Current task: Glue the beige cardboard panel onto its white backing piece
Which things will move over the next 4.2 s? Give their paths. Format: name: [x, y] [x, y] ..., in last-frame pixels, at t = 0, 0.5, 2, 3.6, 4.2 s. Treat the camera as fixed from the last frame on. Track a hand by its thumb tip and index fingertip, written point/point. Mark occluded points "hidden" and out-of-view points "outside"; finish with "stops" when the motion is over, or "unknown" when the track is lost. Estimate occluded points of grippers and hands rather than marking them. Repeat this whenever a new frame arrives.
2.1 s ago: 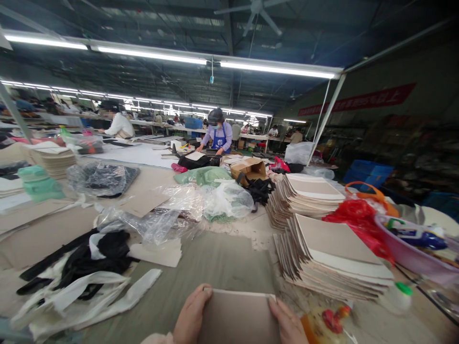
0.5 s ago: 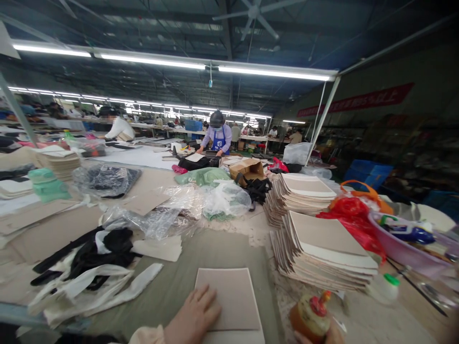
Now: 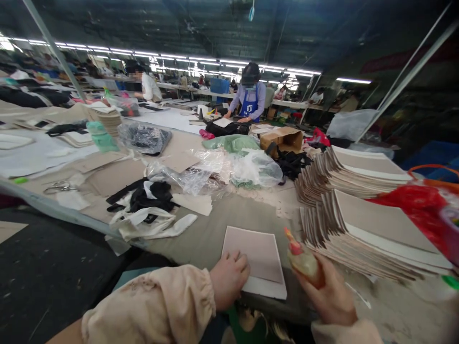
amber glue bottle with red nozzle: [305, 263] [260, 251] [304, 265] hidden [336, 265]
left hand: [243, 293]/[251, 270] [246, 283]/[251, 267] [243, 291]/[251, 268] [243, 297]/[249, 273] [246, 282]/[245, 272]
right hand: [299, 270]/[311, 253] [269, 261]/[266, 245] [307, 270]/[306, 256] unknown

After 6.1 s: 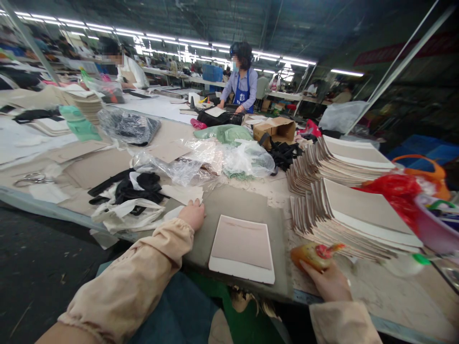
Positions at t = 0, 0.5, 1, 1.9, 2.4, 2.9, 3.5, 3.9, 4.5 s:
left hand: [204, 214]/[203, 209] [203, 212]/[202, 207] [204, 212]/[199, 212] [201, 210]/[205, 211] [205, 212]/[205, 213] [206, 213]/[205, 213] [210, 218]/[206, 214] [211, 220]/[207, 216] [216, 226]/[212, 224]
right hand: [304, 258]/[314, 254] [303, 259]/[314, 253] [303, 263]/[314, 252] [306, 265]/[310, 264] stops

